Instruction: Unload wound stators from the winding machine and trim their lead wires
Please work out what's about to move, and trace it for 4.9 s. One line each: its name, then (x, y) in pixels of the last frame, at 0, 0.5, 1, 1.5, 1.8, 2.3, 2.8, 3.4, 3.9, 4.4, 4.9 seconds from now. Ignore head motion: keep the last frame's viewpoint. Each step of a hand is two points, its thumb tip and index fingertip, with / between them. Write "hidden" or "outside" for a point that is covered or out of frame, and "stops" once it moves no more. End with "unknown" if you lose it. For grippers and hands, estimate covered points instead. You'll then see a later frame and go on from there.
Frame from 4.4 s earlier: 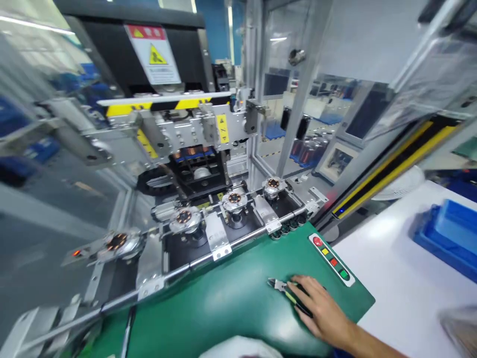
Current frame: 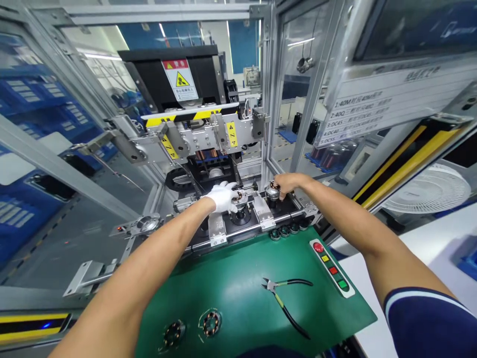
copper-wound stator: (238, 197) (240, 196) (241, 194) (239, 193) (238, 198) outside outside stops
copper-wound stator: (274, 186) (274, 184) (275, 183) (264, 211) (237, 319) (240, 322) stops
unwound black stator core: (275, 235) (275, 235) (275, 235) (275, 235) (275, 235) (278, 232) (244, 271) (143, 218) stops
left hand: (236, 211)/(237, 198) (244, 206)/(239, 201) (246, 205)/(240, 201) (241, 204)/(236, 198) (244, 202)/(237, 202) outside outside/(168, 329) outside/(158, 354) outside/(154, 356) outside/(158, 357) (154, 325)/(151, 310)

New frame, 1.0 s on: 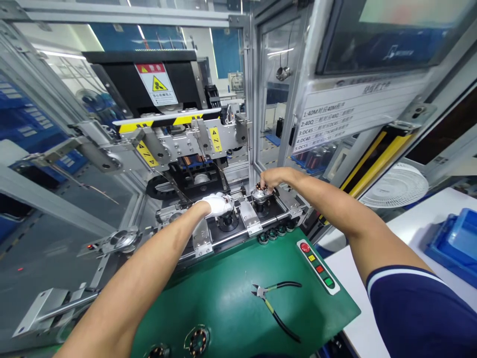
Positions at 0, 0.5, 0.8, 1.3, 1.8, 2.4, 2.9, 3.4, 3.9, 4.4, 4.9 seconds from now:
copper-wound stator: (228, 200) (226, 199) (223, 205) outside outside stops
copper-wound stator: (261, 187) (251, 216) (227, 333) (230, 336) stops
unwound black stator core: (263, 239) (263, 239) (263, 239) (267, 236) (232, 281) (118, 234) (125, 233) (124, 234) (122, 236) stops
black marker pen: (120, 332) (120, 332) (120, 332) (120, 332) (120, 332) (120, 332) (120, 332) (120, 332) (118, 329) (128, 343) outside
left hand: (233, 211)/(227, 207) (228, 210)/(223, 204) (229, 210)/(222, 209) outside outside/(150, 357) outside outside outside (133, 356)/(129, 338) outside/(121, 355) outside
right hand: (260, 193)/(262, 190) (254, 229)/(252, 231) (229, 350)/(231, 345) (263, 244)/(264, 240) (231, 280)/(231, 278) (116, 242)/(114, 245) (121, 241)/(123, 241) (119, 242)/(124, 241) unknown

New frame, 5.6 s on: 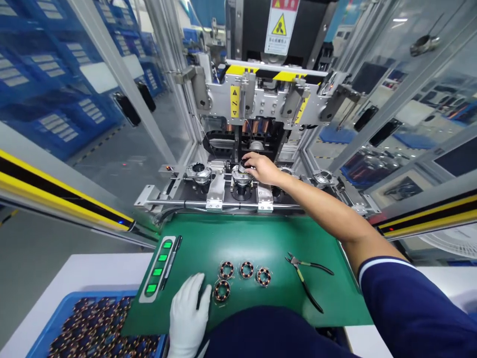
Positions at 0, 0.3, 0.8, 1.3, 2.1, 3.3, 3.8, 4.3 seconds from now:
unwound black stator core: hidden hidden hidden (335, 218) (318, 237) (293, 164) (290, 167) (288, 170)
right hand: (245, 170)/(242, 169) (245, 171)/(243, 171) (249, 175)/(242, 170) (252, 223)/(240, 213) (308, 242)/(308, 240) (289, 169)/(288, 170) (288, 171)/(286, 172) (297, 176)/(284, 169)

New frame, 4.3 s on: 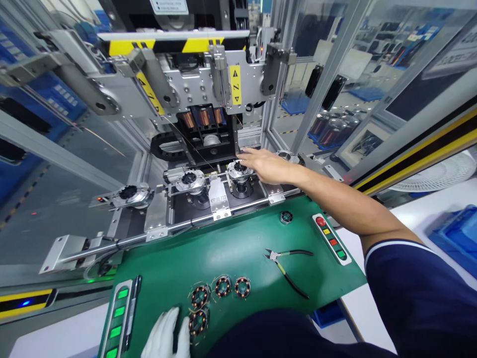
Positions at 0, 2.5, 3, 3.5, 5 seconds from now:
unwound black stator core: (286, 217) (282, 156) stops
right hand: (253, 168)/(237, 165) (299, 164)/(279, 158) (275, 169)/(256, 158) (256, 175)/(237, 168) (352, 251)/(347, 260)

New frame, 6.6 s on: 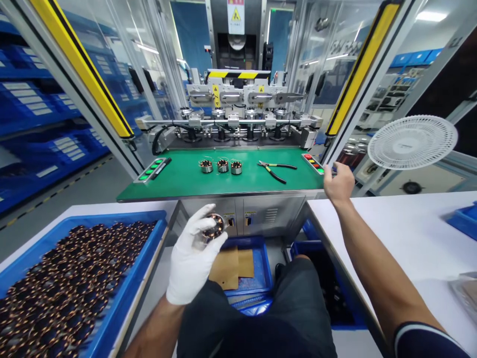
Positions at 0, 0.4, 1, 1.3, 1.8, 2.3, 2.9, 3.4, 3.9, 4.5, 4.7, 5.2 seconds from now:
copper-wound stator: (213, 227) (228, 239) (213, 262) (218, 255) (220, 258) (228, 263) (234, 264) (239, 271) (229, 272) (231, 281) stops
left hand: (225, 236)/(215, 227) (229, 246)/(234, 236) (226, 261)/(219, 252) (231, 261)/(223, 245) (234, 263)/(222, 249) (241, 263)/(223, 234) (244, 264)/(231, 234) (248, 274)/(235, 236) (240, 270)/(234, 252) (241, 278)/(242, 264) (239, 280)/(244, 267) (238, 276)/(240, 263)
right hand: (322, 171)/(325, 169) (239, 260)/(242, 248) (239, 290)/(237, 283) (248, 301)/(245, 294) (236, 299)/(237, 293) (248, 262)/(251, 269) (251, 246)/(257, 254) (248, 245)/(253, 252) (246, 280)/(250, 274) (245, 271)/(251, 279) (244, 272)/(249, 280) (251, 267)/(250, 273)

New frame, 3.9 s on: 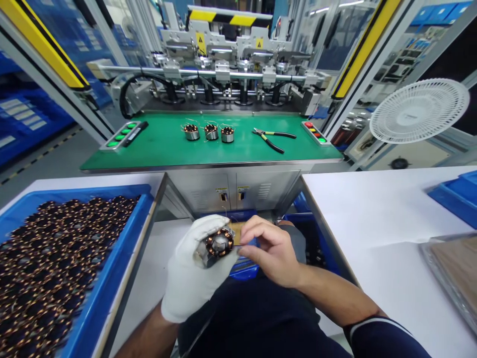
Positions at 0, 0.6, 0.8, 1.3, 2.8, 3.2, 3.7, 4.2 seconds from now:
copper-wound stator: (220, 244) (223, 253) (222, 254) (221, 249) (230, 249) (231, 248) (237, 241) (224, 266)
left hand: (232, 242)/(225, 224) (233, 249)/(234, 236) (231, 251)/(236, 239) (229, 247)/(232, 235) (244, 246)/(241, 238) (249, 248)/(238, 234) (230, 247)/(243, 241) (196, 246)/(226, 259)
right hand: (239, 251)/(243, 245) (237, 243)/(244, 250) (236, 244)/(242, 251) (243, 239)/(243, 244) (250, 257)/(247, 254) (251, 242)/(248, 249) (254, 243)/(251, 248) (244, 253)/(238, 260)

